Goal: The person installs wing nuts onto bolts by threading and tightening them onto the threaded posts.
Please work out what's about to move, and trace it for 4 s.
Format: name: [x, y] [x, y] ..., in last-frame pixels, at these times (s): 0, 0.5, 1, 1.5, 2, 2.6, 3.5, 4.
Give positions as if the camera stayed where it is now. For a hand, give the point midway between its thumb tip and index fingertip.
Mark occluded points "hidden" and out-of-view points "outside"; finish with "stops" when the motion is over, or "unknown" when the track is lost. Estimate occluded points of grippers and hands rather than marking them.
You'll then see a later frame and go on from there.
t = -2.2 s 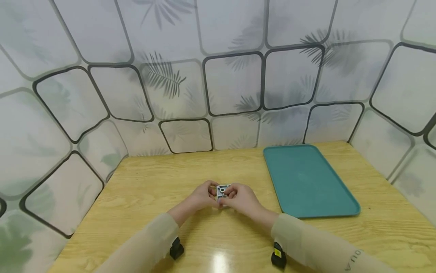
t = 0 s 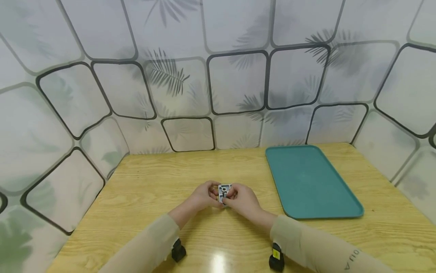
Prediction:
right hand: [226, 199] [229, 191] [225, 195] [226, 197] [226, 199] [228, 191] [225, 196] [225, 198]

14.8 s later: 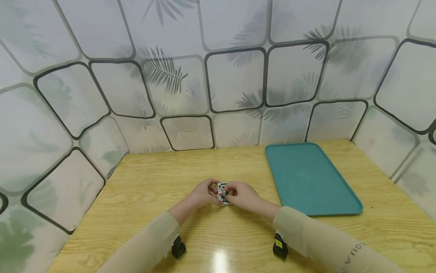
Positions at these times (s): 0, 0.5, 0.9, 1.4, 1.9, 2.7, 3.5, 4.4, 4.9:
right hand: [225, 197] [225, 199] [225, 192] [225, 192] [226, 197] [224, 188] [225, 197] [224, 197] [224, 191]

